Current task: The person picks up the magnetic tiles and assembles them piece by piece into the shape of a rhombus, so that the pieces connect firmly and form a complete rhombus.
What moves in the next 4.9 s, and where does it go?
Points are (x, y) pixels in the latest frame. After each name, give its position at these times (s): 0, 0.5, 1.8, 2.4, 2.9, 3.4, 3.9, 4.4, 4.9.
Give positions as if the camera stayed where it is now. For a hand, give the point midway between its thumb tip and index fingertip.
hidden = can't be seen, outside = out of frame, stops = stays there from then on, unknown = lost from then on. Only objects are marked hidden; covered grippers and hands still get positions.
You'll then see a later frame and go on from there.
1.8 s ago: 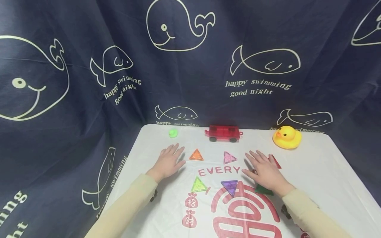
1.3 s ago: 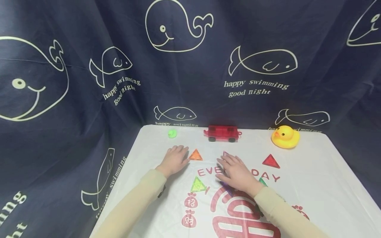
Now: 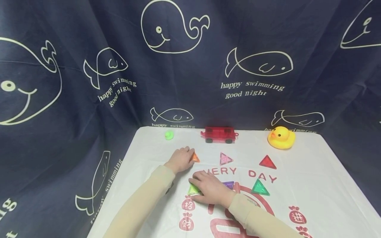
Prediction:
orange triangular magnetic tile: (194, 157) (194, 158) (184, 158) (185, 161) (187, 161) (188, 161) stops
lime green triangular magnetic tile: (194, 188) (194, 187) (196, 174) (194, 170) stops
left hand: (197, 156) (197, 156) (187, 158) (184, 158) (188, 159) (191, 162) (190, 171) stops
right hand: (193, 190) (196, 187) (198, 173) (196, 171) (196, 168) (196, 168) (196, 168) (196, 167) (201, 167)

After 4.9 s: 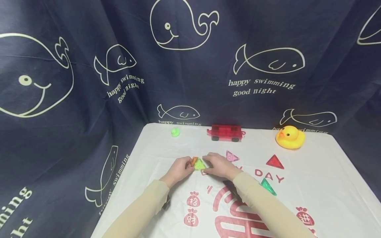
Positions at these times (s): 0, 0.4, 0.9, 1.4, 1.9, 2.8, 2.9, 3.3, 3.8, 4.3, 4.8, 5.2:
pink triangular magnetic tile: (231, 157) (231, 157) (230, 157) (230, 158) (230, 157) (234, 157) (234, 158) (234, 159) (228, 158) (222, 156) (216, 157) (211, 156)
right hand: (207, 165) (222, 160) (235, 158) (233, 158) (232, 158) (237, 157) (237, 158) (237, 161) (229, 160) (223, 160) (218, 158) (214, 156)

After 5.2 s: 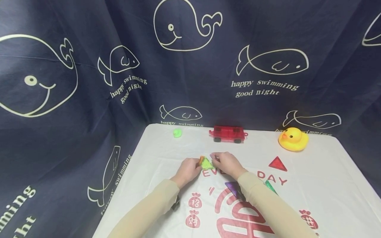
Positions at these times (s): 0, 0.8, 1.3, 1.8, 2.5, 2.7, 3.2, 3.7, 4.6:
left hand: (205, 168) (207, 165) (208, 166) (207, 166) (208, 163) (209, 162) (224, 175) (235, 184) (241, 193)
right hand: (216, 157) (213, 159) (214, 161) (213, 161) (225, 161) (234, 158) (259, 158) (273, 159) (279, 163)

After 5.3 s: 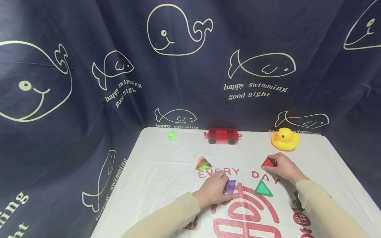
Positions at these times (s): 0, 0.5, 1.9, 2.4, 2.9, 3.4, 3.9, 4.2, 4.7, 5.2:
purple triangular magnetic tile: (230, 186) (228, 184) (226, 178) (226, 173) stops
red triangular magnetic tile: (268, 163) (264, 165) (242, 174) (237, 174) stops
left hand: (234, 191) (232, 188) (232, 182) (231, 177) (232, 175) (232, 174) (232, 177) stops
right hand: (270, 164) (265, 165) (241, 175) (236, 176) (234, 175) (234, 175) (235, 175) (235, 175) (237, 175) (255, 181)

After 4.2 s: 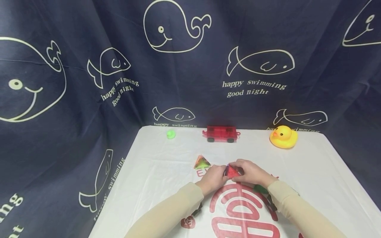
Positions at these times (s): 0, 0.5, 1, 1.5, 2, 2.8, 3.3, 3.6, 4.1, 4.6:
dark green triangular magnetic tile: (260, 190) (260, 190) (260, 190) (261, 186) (258, 179) (253, 171) (252, 168) (250, 168) stops
right hand: (234, 173) (236, 173) (254, 179) (262, 186) (259, 180) (255, 171) (254, 169) (253, 169) stops

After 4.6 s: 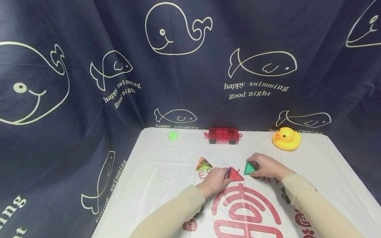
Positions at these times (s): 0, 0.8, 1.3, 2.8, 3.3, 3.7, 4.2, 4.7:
dark green triangular magnetic tile: (249, 169) (250, 167) (250, 164) (243, 164) (242, 165) stops
left hand: (233, 179) (233, 179) (233, 179) (234, 172) (235, 170) (235, 171) (234, 171) (231, 174)
right hand: (252, 170) (253, 168) (254, 166) (246, 165) (245, 167) (244, 167) stops

